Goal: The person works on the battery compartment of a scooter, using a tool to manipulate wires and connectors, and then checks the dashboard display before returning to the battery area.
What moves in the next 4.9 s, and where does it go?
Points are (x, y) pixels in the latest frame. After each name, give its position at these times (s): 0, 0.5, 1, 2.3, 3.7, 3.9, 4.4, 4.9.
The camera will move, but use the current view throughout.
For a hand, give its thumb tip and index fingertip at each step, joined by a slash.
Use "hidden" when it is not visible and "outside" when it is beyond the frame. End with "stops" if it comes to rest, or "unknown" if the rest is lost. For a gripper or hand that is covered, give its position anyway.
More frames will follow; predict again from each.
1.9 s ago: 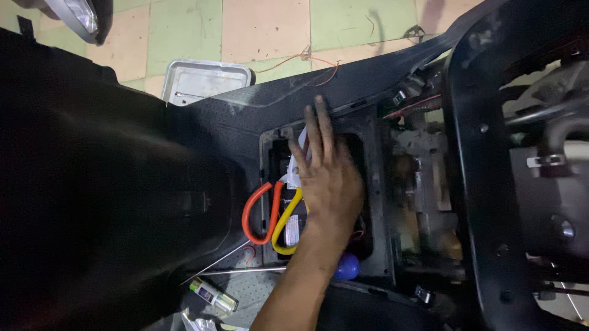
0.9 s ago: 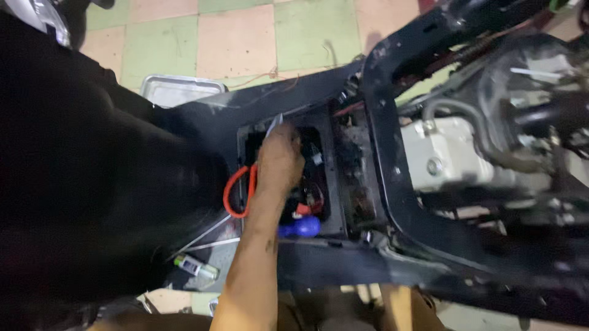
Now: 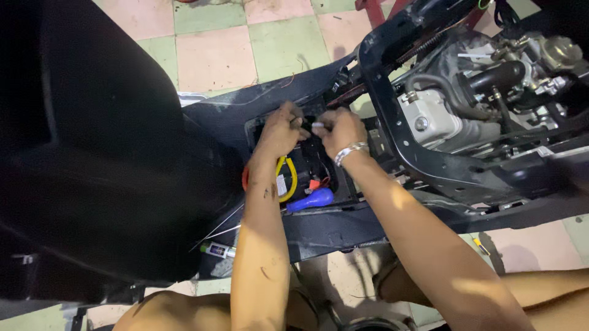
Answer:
small white wire connector: (318, 126) (309, 112) (310, 123) (312, 126) (315, 134) (317, 132) (315, 131) (310, 117)
left hand: (300, 121)/(300, 118) (303, 128)/(306, 118) (310, 129)/(307, 118) (303, 133)/(303, 123) (310, 142)/(307, 131) (310, 140)/(308, 131) (309, 139)/(306, 130) (305, 125)/(304, 111)
right hand: (322, 133)/(322, 124) (311, 114)/(307, 104) (314, 120)/(312, 114) (317, 124)/(319, 116) (320, 134)/(320, 129) (321, 139)/(320, 123) (318, 135)/(321, 127) (310, 124)/(317, 113)

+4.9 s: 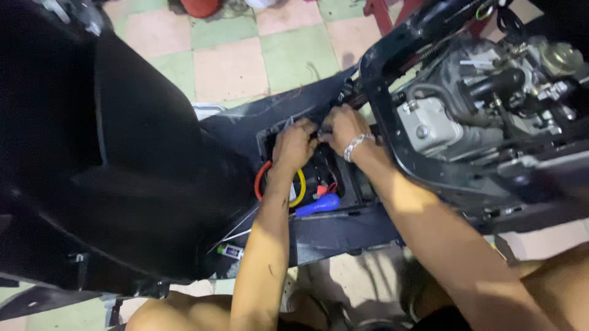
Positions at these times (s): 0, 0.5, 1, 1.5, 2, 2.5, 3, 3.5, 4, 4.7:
left hand: (316, 141)/(314, 128) (328, 54)/(326, 41) unknown
right hand: (319, 139)/(326, 129) (331, 7)/outside unknown

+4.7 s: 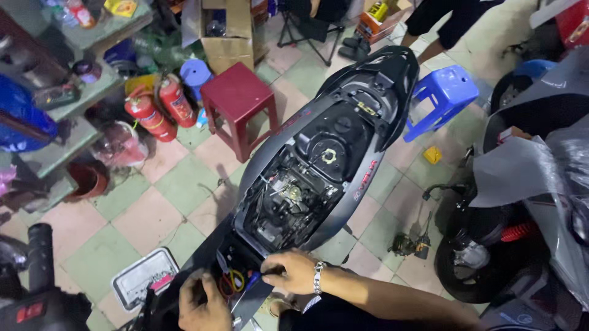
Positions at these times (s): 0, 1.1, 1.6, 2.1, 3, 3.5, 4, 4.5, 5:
left hand: (206, 278)/(202, 276) (254, 222)/(252, 210) (253, 230)/(251, 224) (255, 230)/(252, 225) (253, 234)/(253, 227) (254, 233)/(252, 227) (252, 232)/(251, 226) (254, 232)/(250, 228) (268, 237)/(263, 232)
right hand: (266, 281)/(265, 271) (269, 238)/(266, 233) (256, 227)/(255, 221) (257, 228)/(255, 226) (258, 231)/(256, 229) (257, 229)/(256, 228) (258, 226)/(256, 225) (254, 220)/(255, 218) (255, 218)/(256, 217)

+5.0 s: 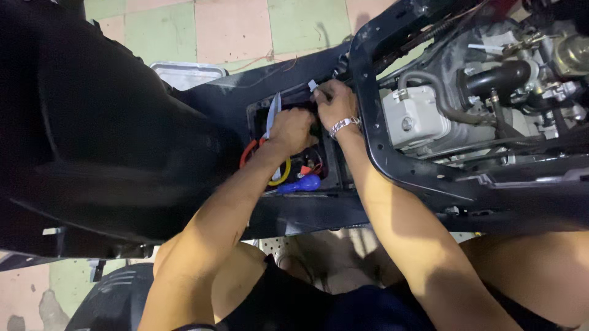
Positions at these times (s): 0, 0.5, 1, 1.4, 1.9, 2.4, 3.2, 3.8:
short thin orange wire: (292, 67) (292, 67) (292, 67) (292, 67) (294, 66) (305, 88) (301, 89) (301, 94)
left hand: (313, 142)/(310, 129) (298, 149)/(299, 141) (295, 134)/(305, 132) (265, 94)/(266, 85) (277, 71)/(277, 72) (305, 103)/(299, 92) (294, 57)/(288, 59) (292, 45)/(288, 49)
right hand: (317, 92)/(319, 91) (317, 93)/(320, 92) (315, 93)/(319, 91) (314, 99)/(317, 93) (314, 102)/(319, 96) (311, 84)/(314, 80) (306, 91)/(308, 94) (310, 93)/(311, 99)

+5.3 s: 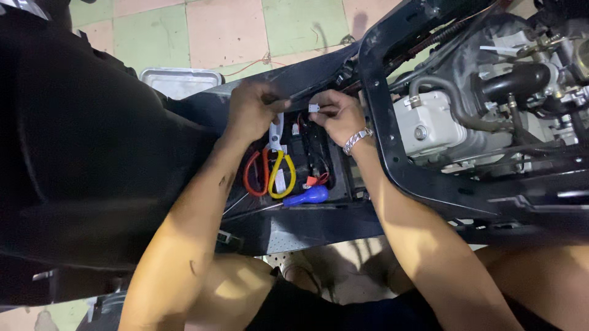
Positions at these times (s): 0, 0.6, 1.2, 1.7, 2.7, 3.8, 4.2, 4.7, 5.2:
small white wire connector: (314, 108) (309, 100) (316, 112) (316, 114) (314, 115) (311, 119) (313, 121) (311, 121) (312, 115)
short thin orange wire: (291, 101) (293, 102) (300, 109) (299, 113) (301, 115) (302, 116) stops
left hand: (290, 105)/(282, 104) (290, 109)/(287, 104) (296, 110)/(292, 104) (305, 118)/(303, 109) (305, 122)/(304, 112) (303, 122)/(302, 113) (297, 117)/(300, 112) (293, 106)/(287, 98) (297, 114)/(298, 108)
right hand: (313, 118)/(314, 104) (316, 116)/(315, 96) (313, 119)/(316, 108) (313, 121)/(317, 108) (312, 123)/(315, 112) (311, 125)/(311, 116) (315, 127)/(316, 115) (316, 127)/(314, 116) (317, 119)/(316, 110)

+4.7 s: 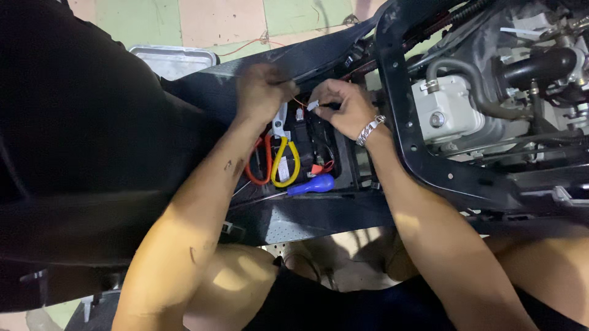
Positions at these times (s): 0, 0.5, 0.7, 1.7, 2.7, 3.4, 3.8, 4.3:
small white wire connector: (313, 105) (314, 98) (312, 99) (310, 100) (309, 102) (310, 94) stops
short thin orange wire: (299, 102) (302, 105) (303, 101) hidden (300, 109) (302, 90) (309, 84) hidden
left hand: (294, 88)/(287, 79) (298, 97)/(298, 91) (299, 98)/(301, 92) (301, 101)/(299, 101) (302, 102)/(303, 99) (293, 89)/(295, 82) (303, 96)/(308, 82) (304, 98)/(307, 81)
right hand: (318, 112)/(316, 100) (319, 103)/(318, 94) (318, 102)/(317, 92) (315, 104)/(313, 94) (315, 107)/(313, 96) (316, 99)/(313, 88) (316, 96)/(321, 87) (317, 94)/(317, 85)

